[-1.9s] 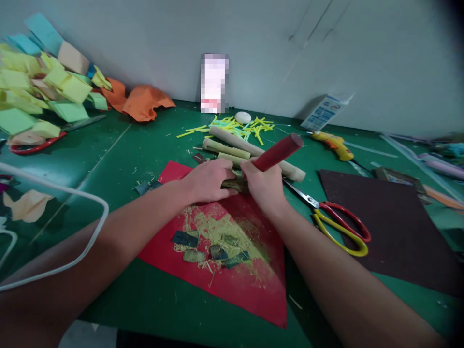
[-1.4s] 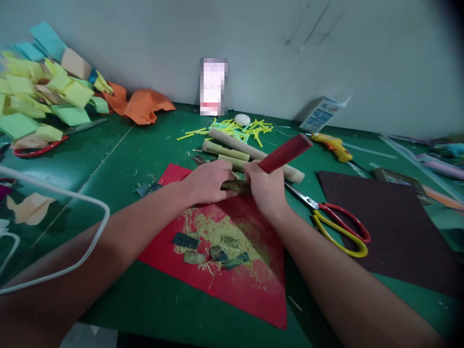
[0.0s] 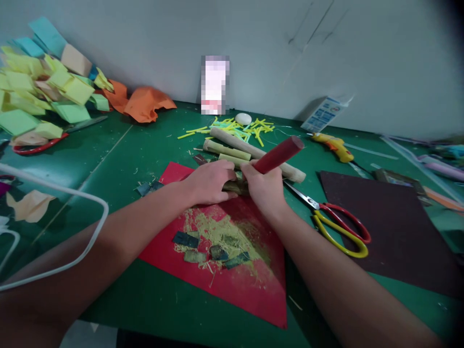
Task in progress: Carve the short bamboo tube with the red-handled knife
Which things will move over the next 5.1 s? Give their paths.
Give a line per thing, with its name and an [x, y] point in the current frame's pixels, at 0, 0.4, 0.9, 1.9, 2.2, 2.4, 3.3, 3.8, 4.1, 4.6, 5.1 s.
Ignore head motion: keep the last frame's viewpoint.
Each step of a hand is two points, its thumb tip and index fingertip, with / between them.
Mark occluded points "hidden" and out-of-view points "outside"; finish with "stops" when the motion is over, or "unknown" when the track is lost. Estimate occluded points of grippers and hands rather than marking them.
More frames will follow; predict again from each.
red-handled knife: [273, 159] [270, 159] [274, 160] [272, 176] [237, 185] [220, 163] [211, 177] [225, 195] [228, 196] [227, 176] [231, 179]
short green bamboo tube: [234, 187] [234, 187] [233, 187] [233, 188] [239, 191] [242, 192] [242, 201] [245, 203] [245, 202] [243, 202] [247, 202]
left hand: [235, 194]/[231, 187] [235, 194]/[231, 187] [236, 195]/[231, 188] [258, 203]/[248, 172] [267, 196]/[265, 170] [241, 159]/[240, 166] [238, 174]/[236, 181] [249, 194]/[249, 197] [252, 195]/[250, 198] [248, 184]/[245, 194] [254, 185]/[242, 194]
right hand: [244, 167]/[250, 176] [243, 167]/[250, 177] [247, 169]/[255, 177] [248, 166]/[255, 182] [241, 187]/[241, 188] [243, 193]/[246, 177] [240, 212]/[246, 201] [240, 210]/[242, 199] [240, 210]/[244, 201] [239, 208]/[244, 202] [241, 207]/[248, 206]

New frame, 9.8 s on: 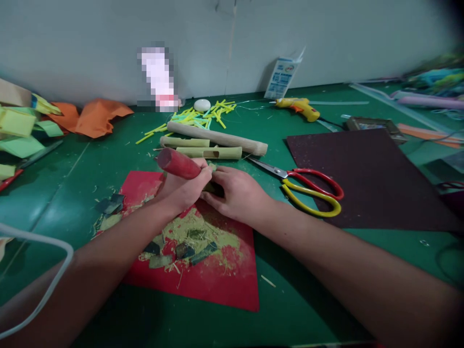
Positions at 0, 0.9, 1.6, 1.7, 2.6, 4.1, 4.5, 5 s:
red-handled knife: [183, 166] [179, 169] [180, 164] [181, 165] [153, 164] [171, 168] [168, 166] [174, 171]
short green bamboo tube: [211, 189] [209, 189] [209, 188] [209, 188] [202, 185] [208, 185] stops
left hand: [209, 169]/[201, 182] [206, 171]/[199, 183] [206, 168]/[199, 180] [207, 169]/[199, 181] [192, 148]/[188, 176] [199, 163]/[198, 175] [198, 163]/[197, 175] [201, 168]/[200, 178]
right hand: [203, 193]/[211, 192] [203, 195]/[211, 189] [205, 195]/[214, 190] [204, 194]/[213, 190] [208, 193]/[211, 185] stops

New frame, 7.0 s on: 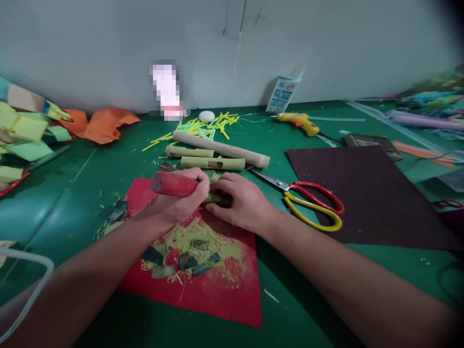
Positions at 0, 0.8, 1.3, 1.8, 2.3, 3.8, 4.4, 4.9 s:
red-handled knife: [181, 186] [192, 190] [185, 174] [190, 170] [188, 169] [180, 176] [179, 181] [180, 185]
left hand: [207, 182]/[206, 192] [218, 182]/[204, 196] [214, 174]/[203, 189] [217, 176]/[205, 189] [215, 175]/[203, 188] [207, 176]/[207, 184] [211, 175]/[205, 187] [208, 178]/[204, 189]

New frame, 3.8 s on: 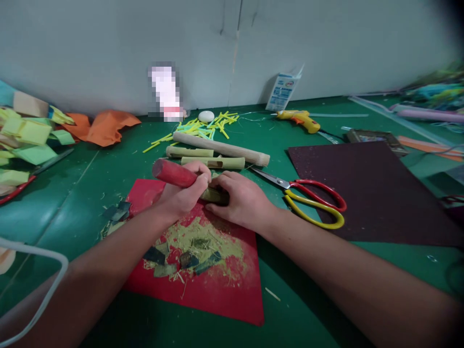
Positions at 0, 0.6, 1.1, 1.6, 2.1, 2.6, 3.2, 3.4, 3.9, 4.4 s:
red-handled knife: [181, 176] [180, 181] [180, 185] [187, 185] [185, 180] [182, 174] [180, 170] [177, 170] [184, 176] [181, 172]
left hand: [207, 175]/[207, 183] [211, 175]/[205, 186] [207, 178]/[204, 188] [211, 182]/[205, 192] [208, 181]/[199, 193] [205, 178]/[201, 189] [207, 181]/[195, 192] [202, 179]/[196, 188] [210, 179]/[201, 191] [207, 175]/[200, 188]

